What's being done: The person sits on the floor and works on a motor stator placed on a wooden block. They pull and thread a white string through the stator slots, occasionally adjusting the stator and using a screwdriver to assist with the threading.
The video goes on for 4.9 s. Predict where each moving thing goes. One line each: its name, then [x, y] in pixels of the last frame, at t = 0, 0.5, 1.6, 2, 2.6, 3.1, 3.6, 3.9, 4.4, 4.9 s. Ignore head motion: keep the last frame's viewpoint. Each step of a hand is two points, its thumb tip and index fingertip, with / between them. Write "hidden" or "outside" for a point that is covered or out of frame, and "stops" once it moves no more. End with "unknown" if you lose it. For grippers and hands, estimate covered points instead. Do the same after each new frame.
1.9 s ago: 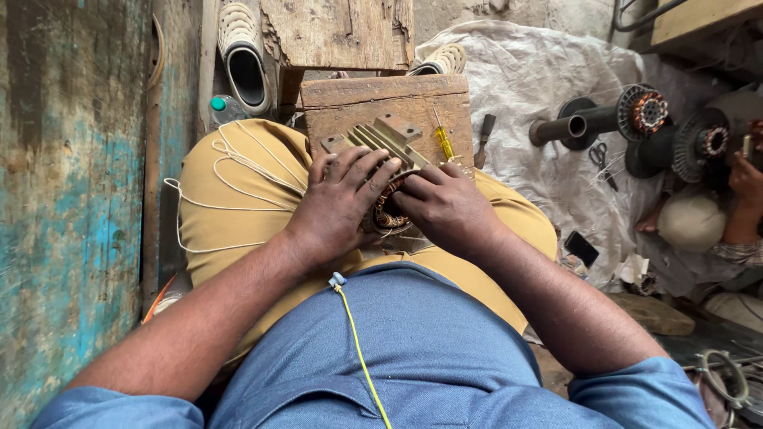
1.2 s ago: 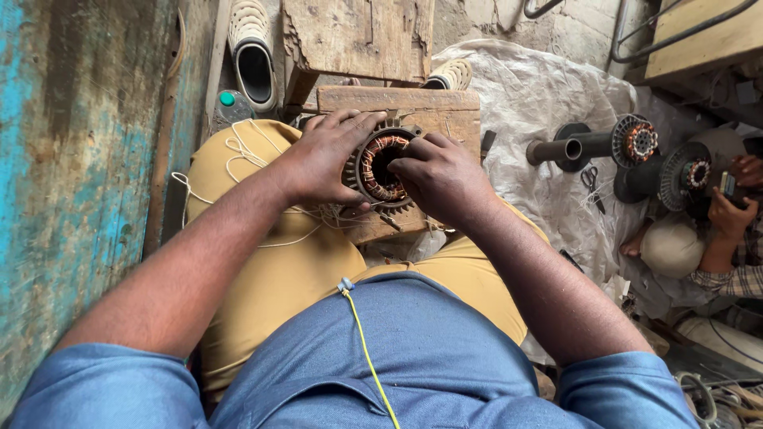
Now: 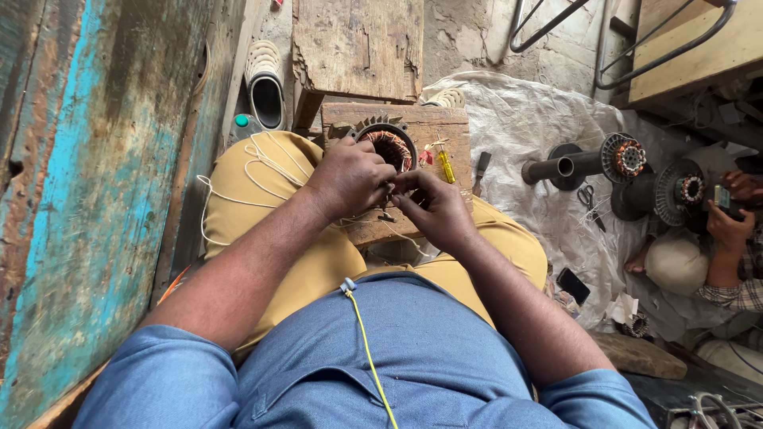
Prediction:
motor stator with copper windings: [384, 160] [388, 166] [390, 162] [388, 157] [391, 156] [397, 150] stops
left hand: [385, 191]/[383, 181] [383, 180]/[377, 170] [373, 151]/[366, 150] [382, 164]/[371, 163] [380, 170]/[374, 162] [384, 175]/[382, 163] [387, 180]/[384, 171] [388, 182]/[380, 179] [388, 179]/[385, 176] [392, 177]/[390, 175]
right hand: [396, 202]/[398, 189] [386, 308]/[362, 286] [413, 178]/[417, 158] [402, 162]/[416, 171] [459, 216]/[462, 213] [526, 240]/[534, 234] [523, 240]/[529, 237] stops

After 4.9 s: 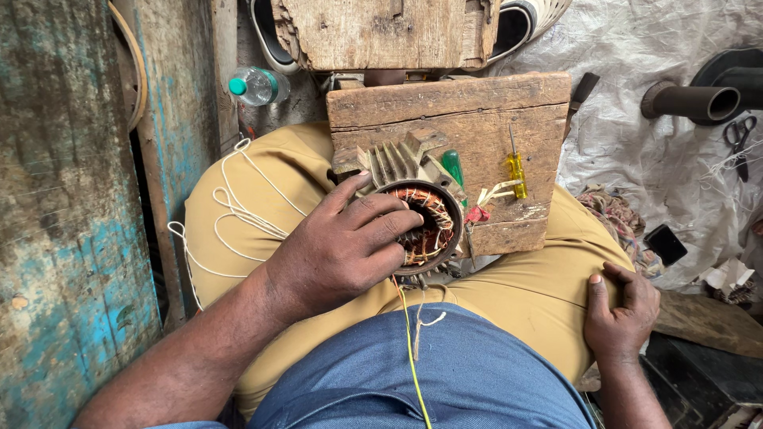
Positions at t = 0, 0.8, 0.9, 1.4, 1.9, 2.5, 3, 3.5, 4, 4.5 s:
motor stator with copper windings: [409, 214] [405, 208] [406, 207] [407, 205] [409, 200] [405, 193] [410, 194] [407, 195] [409, 197] [410, 190]
left hand: [391, 259]/[387, 257] [395, 246]/[394, 232] [394, 245]/[395, 231] [392, 243]/[394, 229] [391, 236]/[392, 221] [389, 208]/[379, 207] [387, 208]/[387, 206] [381, 212]/[383, 214] [382, 211]/[384, 212] [391, 207]/[390, 208]

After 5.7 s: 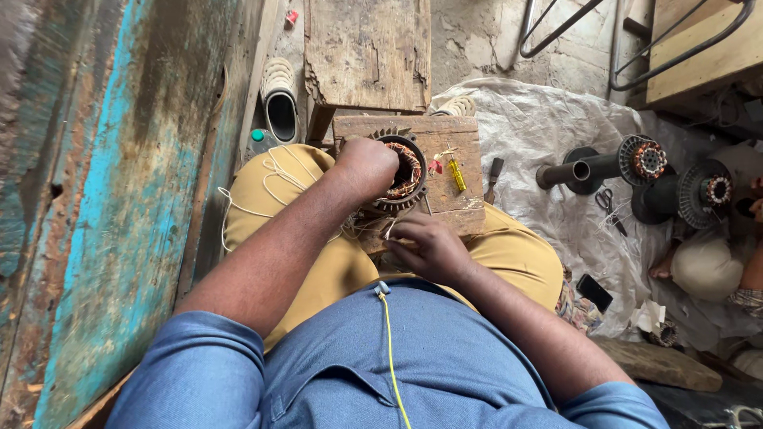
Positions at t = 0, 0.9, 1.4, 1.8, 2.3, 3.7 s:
right hand: [392, 241]/[394, 235] [416, 188]/[416, 176] [406, 201]/[398, 191] [396, 209]/[406, 207] [396, 213]/[407, 207] [398, 199]/[407, 183]

